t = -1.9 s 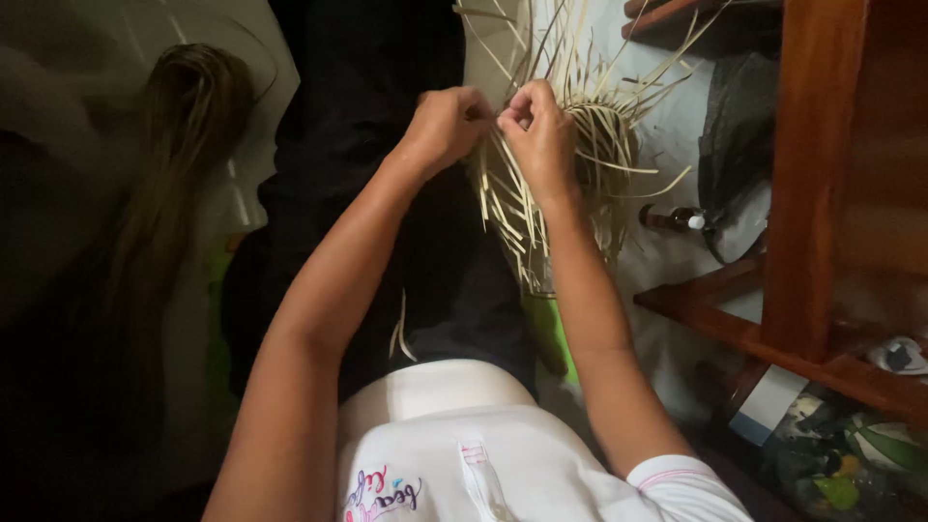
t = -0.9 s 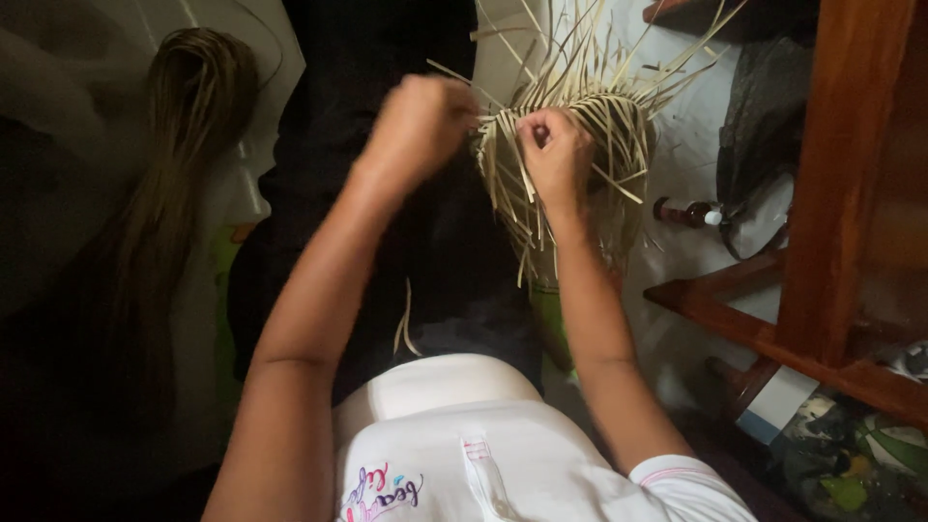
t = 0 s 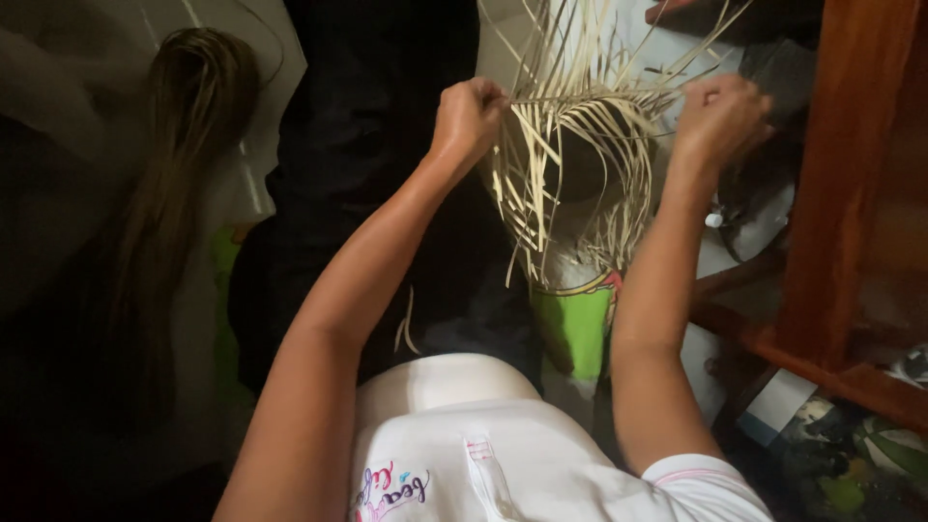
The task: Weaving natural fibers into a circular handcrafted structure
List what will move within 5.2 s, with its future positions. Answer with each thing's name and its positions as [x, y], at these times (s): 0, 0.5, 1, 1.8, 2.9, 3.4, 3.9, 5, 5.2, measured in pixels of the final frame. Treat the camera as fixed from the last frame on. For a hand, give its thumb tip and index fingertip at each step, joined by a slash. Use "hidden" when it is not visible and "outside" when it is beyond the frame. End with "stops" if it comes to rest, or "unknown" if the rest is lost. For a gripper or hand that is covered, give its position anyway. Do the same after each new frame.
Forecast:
left hand: [499, 108]/[499, 105] [503, 106]/[499, 105] [501, 105]/[499, 102] [503, 104]/[508, 104] [514, 106]/[519, 96] [520, 99]/[518, 111] [520, 103]/[525, 99] [528, 107]/[521, 106] [527, 104]/[518, 103]
right hand: [693, 83]/[690, 94] [544, 110]/[554, 114] [536, 92]/[554, 90] [511, 109]/[512, 107] [540, 67]/[528, 80] [541, 93]/[534, 94] [549, 118]/[549, 113] [544, 180]/[544, 183] [555, 210]/[553, 211]

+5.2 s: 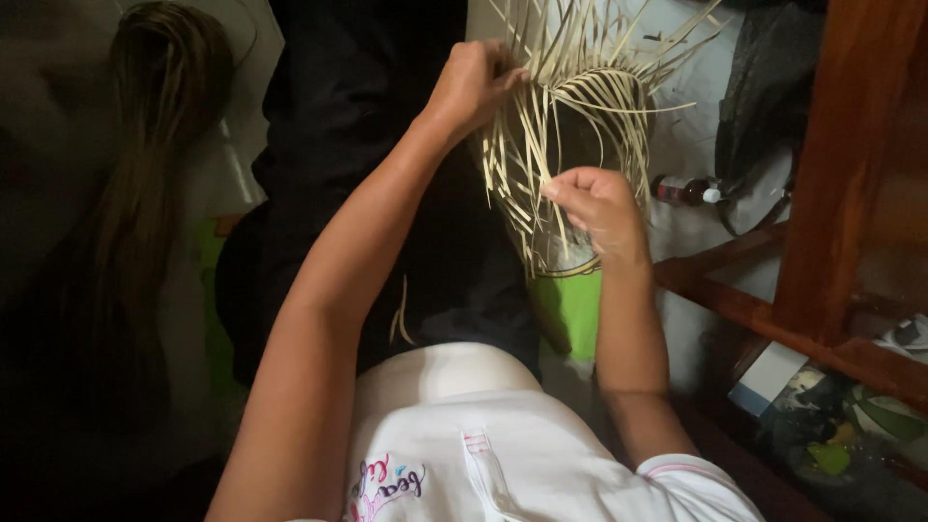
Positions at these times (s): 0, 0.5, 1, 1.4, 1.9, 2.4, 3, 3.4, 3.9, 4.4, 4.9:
partly woven straw piece: [571, 93] [572, 88] [566, 85] [579, 99] [581, 80] [581, 80] [602, 83] [614, 84] [599, 96] [589, 90] [586, 89]
left hand: [522, 79]/[513, 78] [520, 78]/[509, 78] [514, 79]/[506, 82] [487, 125]/[493, 102] outside outside [541, 97]/[520, 61] [562, 84]/[548, 93] [558, 88]/[546, 90] [550, 88]/[541, 87] [549, 85]/[533, 89]
right hand: [552, 190]/[550, 192] [573, 176]/[573, 173] [717, 107]/[714, 106] [507, 122]/[512, 113] [602, 82]/[608, 67] [646, 90]/[651, 77] [598, 112]/[594, 106] [626, 89]/[624, 86] [577, 85]/[582, 81] [567, 88]/[575, 83] [568, 89]/[574, 88]

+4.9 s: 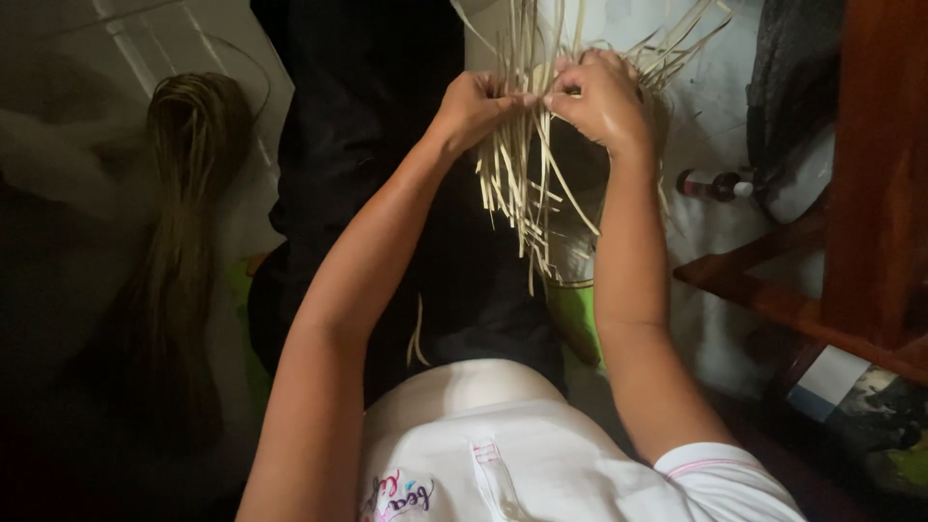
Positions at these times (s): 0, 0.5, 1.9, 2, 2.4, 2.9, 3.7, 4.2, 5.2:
partly woven straw piece: [566, 101] [569, 107] [563, 105] [557, 100] [547, 99] [538, 95] [543, 102] stops
left hand: [529, 103]/[516, 109] [528, 103]/[511, 111] [489, 98]/[480, 93] [483, 93]/[476, 91] [464, 95]/[466, 89] [468, 97]/[475, 97] [470, 100]/[471, 90] [487, 93]/[496, 96] [484, 101]/[488, 99]
right hand: [551, 102]/[558, 100] [546, 89]/[554, 102] [546, 142]/[545, 151] [603, 130]/[607, 126] [547, 127]/[545, 121] [500, 103]/[486, 82] [487, 91]/[495, 84] [495, 102]/[494, 105] [495, 67]/[498, 70]

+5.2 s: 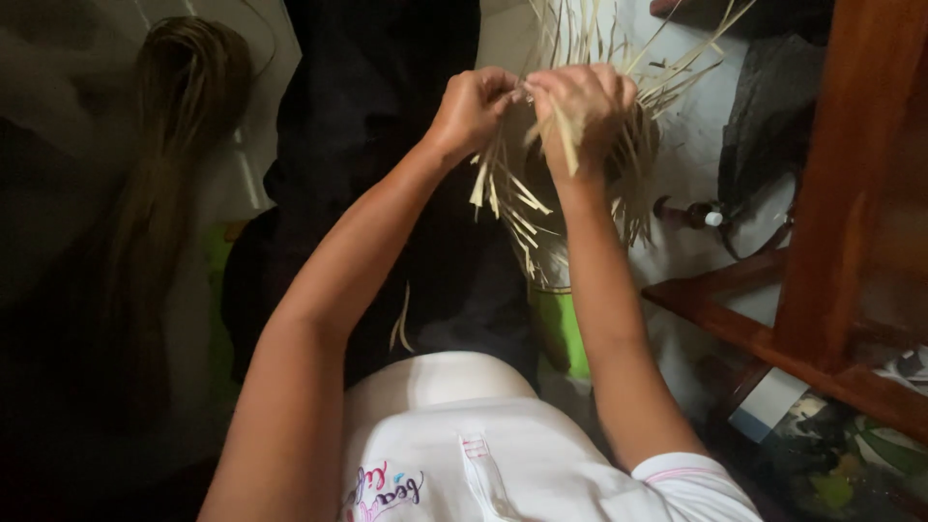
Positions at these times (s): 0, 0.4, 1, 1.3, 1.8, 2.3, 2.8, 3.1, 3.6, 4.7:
left hand: [510, 101]/[516, 100] [515, 93]/[508, 100] [503, 110]/[510, 105] [502, 109]/[512, 108] [517, 105]/[513, 98] [525, 101]/[525, 102] [531, 98]/[533, 100] [531, 105]/[531, 106] [524, 104]/[523, 105] [548, 106]/[531, 109]
right hand: [533, 68]/[536, 72] [525, 116]/[522, 115] [529, 105]/[530, 110] [538, 92]/[540, 91] [548, 81]/[551, 82] [537, 91]/[539, 96] [541, 100]/[550, 110] [553, 80]/[566, 79] [550, 107]/[559, 106] [561, 91]/[568, 57]

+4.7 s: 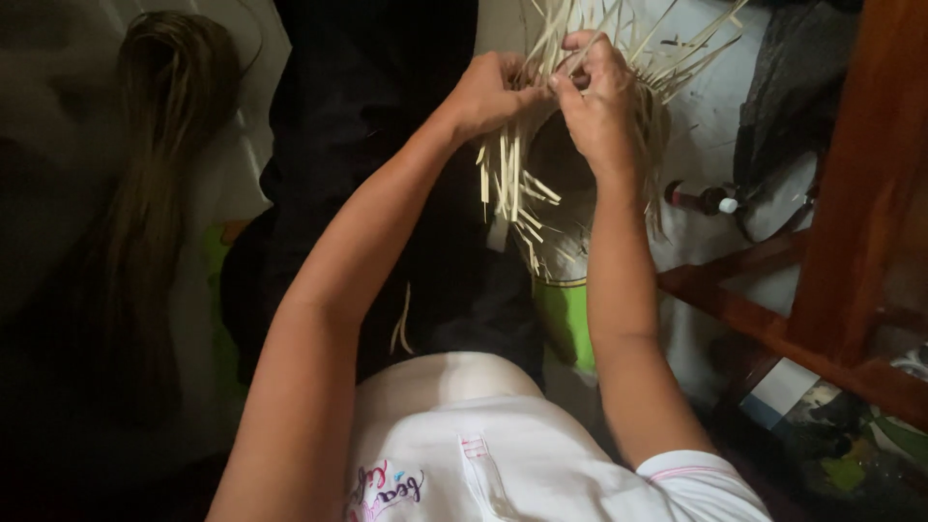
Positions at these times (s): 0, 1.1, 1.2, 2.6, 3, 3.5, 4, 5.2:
partly woven straw piece: [580, 93] [586, 96] [584, 92] [575, 97] [577, 100] [581, 97] [587, 97] [593, 115]
left hand: [546, 94]/[529, 98] [544, 104]/[550, 101] [539, 97]/[542, 97] [562, 97]/[546, 98] [558, 102]/[558, 95] [556, 104]/[553, 98] [560, 101]/[552, 95] [556, 109]/[529, 100]
right hand: [559, 79]/[566, 43] [580, 70]/[577, 72] [571, 87]/[580, 81] [572, 82]/[584, 70] [571, 92]/[581, 93] [560, 151]/[564, 153] [590, 134]/[594, 130] [553, 204]/[576, 168]

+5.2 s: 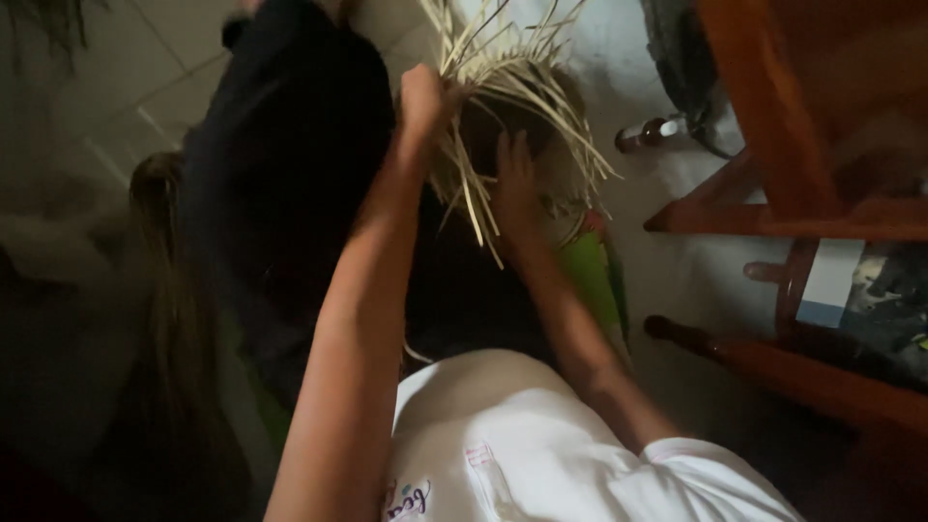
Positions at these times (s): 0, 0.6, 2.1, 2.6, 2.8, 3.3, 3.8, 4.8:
partly woven straw piece: [500, 84] [487, 82] [495, 53] [506, 48] [498, 73] [483, 72] [490, 61] [478, 71]
left hand: [465, 94]/[439, 97] [449, 96]/[444, 100] [451, 59]/[434, 41] [377, 49]/[368, 41] [342, 38]/[339, 29] [384, 40]/[371, 33] [422, 123]/[410, 108] [403, 115]/[388, 111]
right hand: [502, 177]/[505, 136] [506, 178]/[503, 133] [417, 121]/[409, 117] [482, 58]/[479, 52] [511, 40]/[513, 40] [505, 30]/[499, 22] [539, 73]/[537, 64] [536, 144]/[530, 154]

